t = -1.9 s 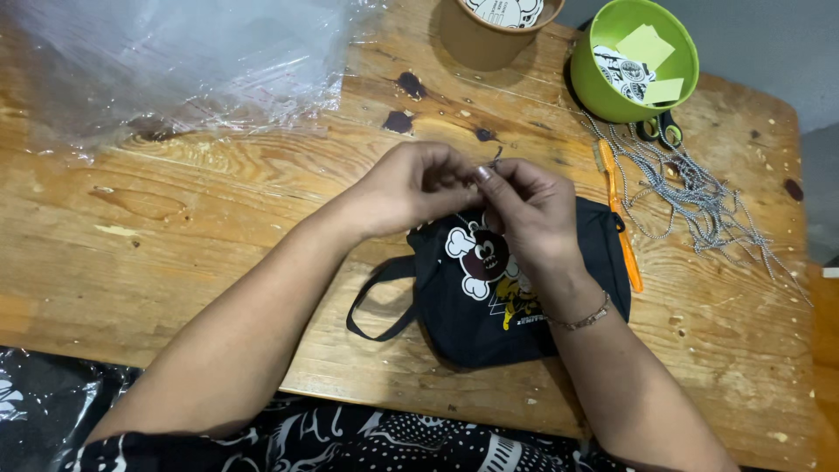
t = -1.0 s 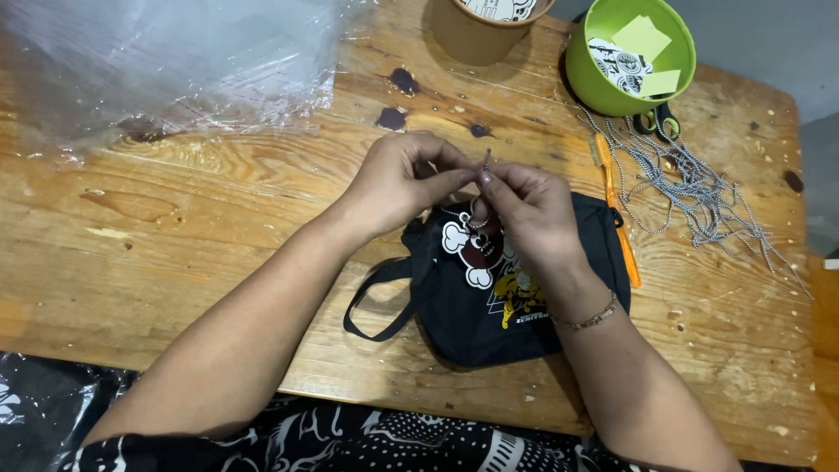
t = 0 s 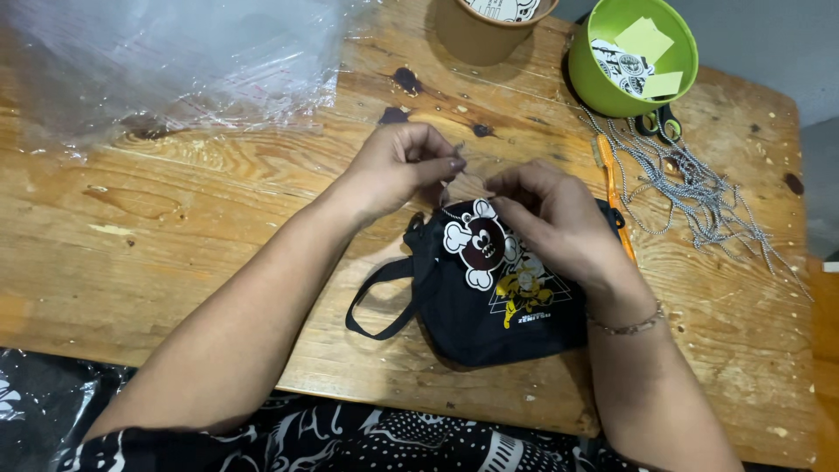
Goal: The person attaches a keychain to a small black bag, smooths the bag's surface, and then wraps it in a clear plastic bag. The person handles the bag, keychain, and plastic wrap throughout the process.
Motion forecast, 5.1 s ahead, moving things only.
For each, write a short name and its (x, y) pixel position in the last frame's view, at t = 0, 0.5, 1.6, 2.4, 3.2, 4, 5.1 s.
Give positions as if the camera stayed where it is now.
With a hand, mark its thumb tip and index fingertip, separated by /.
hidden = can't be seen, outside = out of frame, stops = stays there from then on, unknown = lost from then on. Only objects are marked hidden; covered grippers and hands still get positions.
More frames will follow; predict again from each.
skull and crossbones keychain: (481, 243) (468, 238) (473, 258) (472, 262) (471, 261) (461, 262) (471, 258)
left hand: (458, 168)/(458, 162) (458, 158)/(454, 153) (464, 166)/(466, 156) (471, 178)/(472, 167) (472, 198)/(474, 171) (455, 187)/(463, 184) (447, 192)/(454, 165)
right hand: (497, 200)/(487, 188) (467, 272)/(472, 266) (467, 183)/(461, 170) (449, 193)/(451, 209) (471, 193)/(470, 194) (462, 195)/(448, 194) (453, 199)/(471, 197)

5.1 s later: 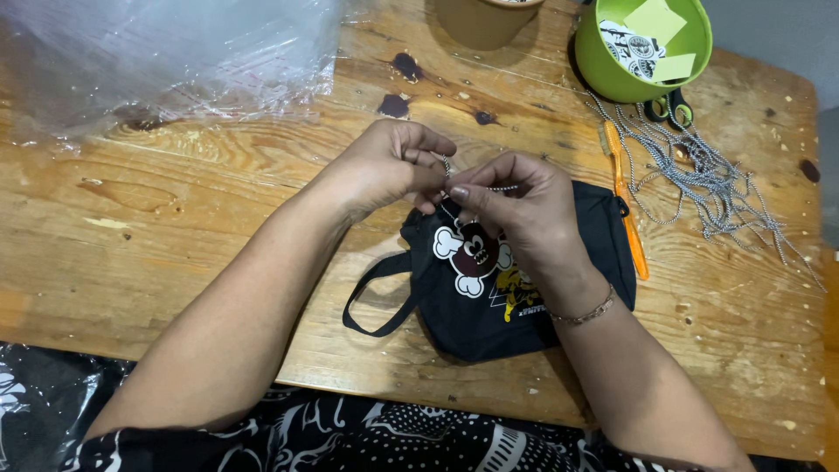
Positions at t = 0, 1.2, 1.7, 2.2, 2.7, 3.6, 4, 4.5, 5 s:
skull and crossbones keychain: (472, 250) (474, 252) (473, 249) (474, 246) (472, 240) (476, 244) (476, 241) (476, 235) (479, 231)
left hand: (447, 183)/(455, 155) (465, 165)/(473, 158) (476, 204)/(476, 194) (469, 199)/(472, 183) (466, 177)/(474, 176) (458, 170)/(462, 188) (462, 181)/(466, 177) (460, 159)/(463, 165) (459, 174)/(462, 170)
right hand: (453, 190)/(472, 187) (466, 176)/(468, 172) (473, 182)/(477, 174) (477, 189)/(471, 174) (487, 177)/(473, 174) (476, 187)/(471, 183) (480, 184)/(474, 180) stops

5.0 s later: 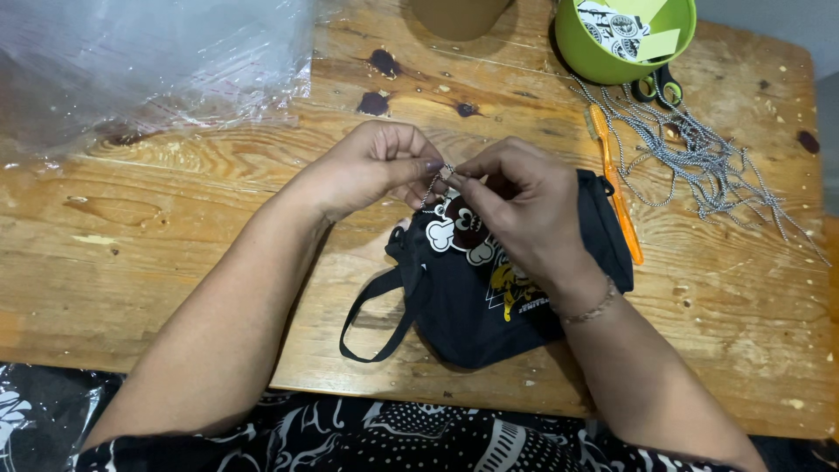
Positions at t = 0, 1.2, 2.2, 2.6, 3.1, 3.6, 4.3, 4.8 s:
skull and crossbones keychain: (463, 226) (450, 233) (449, 235) (450, 237) (449, 238) (450, 238) (459, 231) (464, 282)
left hand: (440, 169)/(444, 165) (443, 191)/(449, 165) (435, 184)/(449, 172) (430, 228)/(454, 188) (422, 241)/(453, 185) (422, 242)/(455, 187) (435, 238)/(431, 233) (434, 314)/(442, 200)
right hand: (462, 176)/(457, 171) (450, 202)/(446, 178) (456, 208)/(458, 212) (456, 211)/(460, 216) (456, 219)/(460, 220) (454, 218)/(460, 220) (460, 262)/(471, 196) (459, 286)/(495, 258)

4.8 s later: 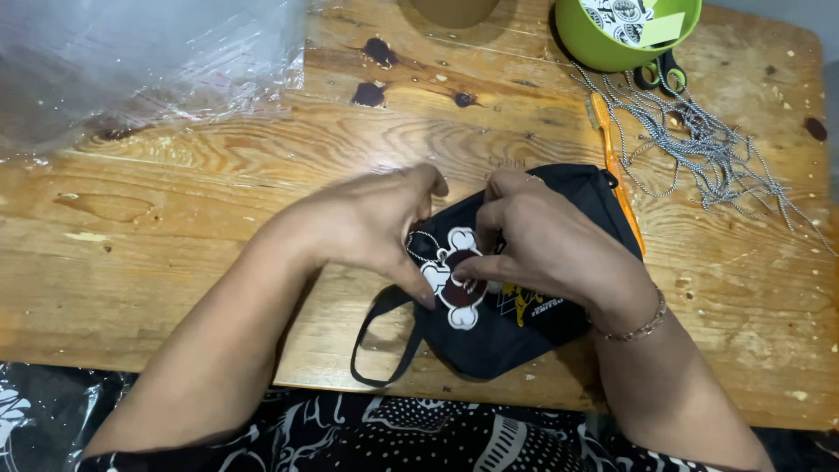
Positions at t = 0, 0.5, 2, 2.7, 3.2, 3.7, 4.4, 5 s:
small black printed bag: (522, 278) (522, 285) (511, 220) (501, 222) (487, 230) (467, 216) stops
skull and crossbones keychain: (461, 278) (466, 300) (462, 236) (422, 218) stops
orange toothbrush: (616, 173) (616, 173) (616, 173) (616, 173) (608, 142) (558, 187) (476, 281) (526, 275)
left hand: (433, 310)/(440, 194) (463, 298)/(439, 197) (481, 257)/(463, 168) (472, 265)/(462, 173) (467, 272)/(475, 199) (440, 209)/(444, 175) (445, 229)/(452, 186) (442, 228)/(455, 179)
right hand: (459, 281)/(495, 252) (483, 295)/(491, 271) (447, 188)/(463, 140) (431, 284)/(458, 201) (612, 148)/(627, 160) (559, 199)/(549, 186) (475, 286)/(493, 297) (542, 290)/(537, 289)

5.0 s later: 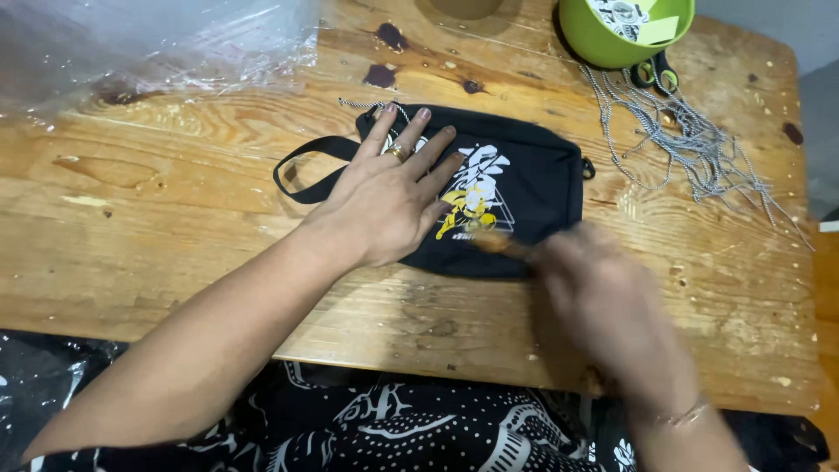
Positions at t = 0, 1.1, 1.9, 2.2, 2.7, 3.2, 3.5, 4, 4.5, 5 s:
orange toothbrush: (531, 254) (512, 148) (554, 156) (571, 143) (609, 149) (633, 146) (647, 145) (599, 183) (560, 244) (562, 259)
left hand: (450, 205)/(463, 158) (454, 218)/(455, 152) (455, 227)/(446, 116) (461, 234)/(455, 133) (468, 235)/(446, 143) (467, 232)/(441, 140) (468, 232)/(444, 137) (465, 189)/(449, 141) (459, 184)/(451, 145) (467, 186)/(452, 142)
right hand: (547, 266)/(541, 267) (511, 150)/(528, 153) (555, 155)/(586, 167) (581, 153)/(580, 156) (614, 164)/(623, 159) (618, 152)/(618, 152) (663, 155)/(664, 150) (620, 190)/(618, 190) (570, 240)/(573, 252) (569, 256)/(575, 266)

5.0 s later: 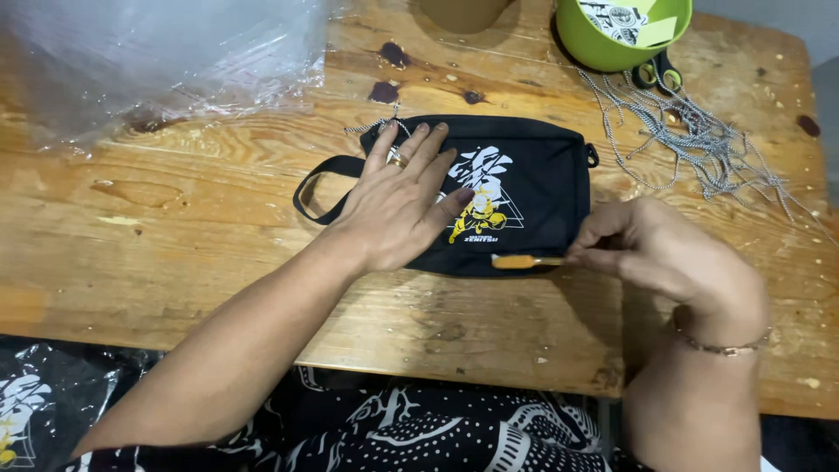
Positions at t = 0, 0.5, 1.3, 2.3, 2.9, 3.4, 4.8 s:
orange toothbrush: (566, 261) (551, 239) (629, 173) (561, 185) (618, 172) (582, 168) (557, 246)
left hand: (468, 194)/(454, 151) (467, 192)/(455, 153) (470, 272)/(451, 147) (470, 244)/(451, 146) (470, 257)/(451, 112) (471, 257)/(455, 124) (470, 194)/(458, 133)
right hand: (574, 258)/(580, 268) (560, 241)/(567, 243) (641, 178)/(648, 182) (561, 184)/(570, 188) (627, 179)/(632, 177) (608, 181)/(595, 180) (577, 248)/(591, 259)

